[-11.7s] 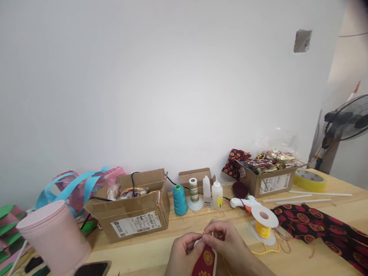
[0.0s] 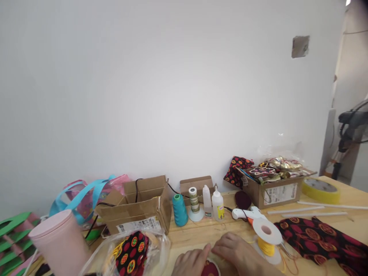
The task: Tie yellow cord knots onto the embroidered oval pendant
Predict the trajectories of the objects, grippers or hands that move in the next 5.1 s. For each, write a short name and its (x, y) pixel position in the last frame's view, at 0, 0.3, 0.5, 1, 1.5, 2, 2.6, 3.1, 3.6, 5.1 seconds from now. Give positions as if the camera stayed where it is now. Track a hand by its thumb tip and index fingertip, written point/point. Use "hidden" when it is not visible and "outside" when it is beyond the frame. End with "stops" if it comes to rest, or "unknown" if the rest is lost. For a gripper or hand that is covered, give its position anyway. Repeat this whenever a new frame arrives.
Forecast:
red and gold embroidered pendant: (210, 269) (206, 267) (204, 266) (208, 270) (203, 271) (200, 260) (206, 239) (200, 241) (193, 228) (194, 233)
loose length of yellow cord: hidden hidden outside (223, 275) (221, 274) (224, 263) (216, 252) (209, 259) (208, 261) (212, 272)

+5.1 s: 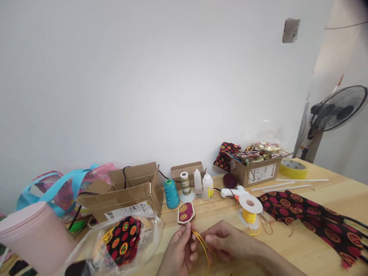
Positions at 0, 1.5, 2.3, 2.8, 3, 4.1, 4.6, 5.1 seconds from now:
red and gold embroidered pendant: (186, 212) (181, 218) (180, 217) (179, 216) (178, 216) (177, 215) (176, 215) (179, 215)
loose length of yellow cord: (202, 243) (208, 247) (208, 248) (207, 247) (205, 245) (206, 249) (206, 244) (205, 251)
left hand: (193, 222)/(195, 231) (192, 226)/(195, 223) (189, 225)/(191, 224) (188, 225)/(190, 223) (186, 224)/(188, 222) (184, 225)/(185, 222) (180, 224)/(183, 223) (183, 226)/(186, 223)
right hand: (207, 236)/(205, 258) (227, 269)/(222, 275) (227, 273)/outside (226, 270)/outside (227, 272)/outside outside (225, 252)/(223, 256) (219, 234)/(222, 239)

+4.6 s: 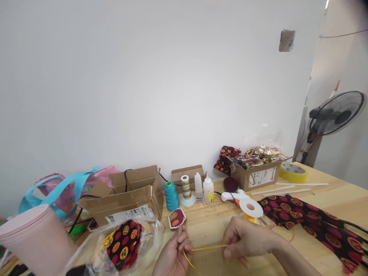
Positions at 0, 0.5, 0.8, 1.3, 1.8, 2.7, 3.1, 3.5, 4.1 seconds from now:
red and gold embroidered pendant: (177, 219) (180, 218) (182, 218) (185, 220) (181, 219) (174, 215) (174, 216) (173, 216) (185, 220)
white spool of yellow cord: (250, 215) (250, 215) (250, 215) (250, 215) (246, 213) (262, 233) (266, 233) (353, 201) (234, 254)
loose length of yellow cord: (207, 248) (206, 255) (208, 243) (220, 239) (218, 236) (218, 229) (210, 255) (236, 258) (187, 251)
left hand: (180, 227)/(183, 226) (184, 229)/(187, 227) (186, 229)/(189, 228) (189, 230)/(192, 231) (185, 228)/(188, 229) (177, 223)/(179, 222) (175, 222)/(179, 224) (174, 221)/(178, 224) (192, 226)/(192, 232)
right hand: (226, 256)/(224, 261) (220, 238)/(222, 243) (229, 228)/(229, 226) (247, 214)/(244, 219) (258, 210)/(254, 213) (267, 207)/(267, 207) (263, 222)/(260, 210) outside/(346, 182) (233, 232)/(222, 218)

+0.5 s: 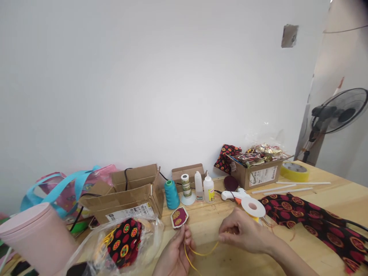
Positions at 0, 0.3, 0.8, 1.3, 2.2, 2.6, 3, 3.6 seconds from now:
white spool of yellow cord: (252, 214) (252, 214) (252, 214) (246, 212) (262, 232) (267, 232) (356, 201) (233, 254)
loose length of yellow cord: (206, 254) (208, 242) (220, 238) (217, 236) (218, 228) (209, 254) (236, 257) (186, 251)
left hand: (184, 228)/(186, 226) (185, 228)/(189, 227) (188, 229)/(192, 230) (185, 227)/(188, 228) (176, 222)/(179, 221) (174, 221)/(178, 223) (173, 220)/(177, 223) (192, 225)/(192, 232)
right hand: (220, 237)/(222, 242) (229, 227)/(229, 226) (247, 214)/(244, 218) (258, 209)/(254, 212) (268, 206)/(267, 206) (263, 221)/(260, 209) outside/(348, 181) (233, 231)/(222, 218)

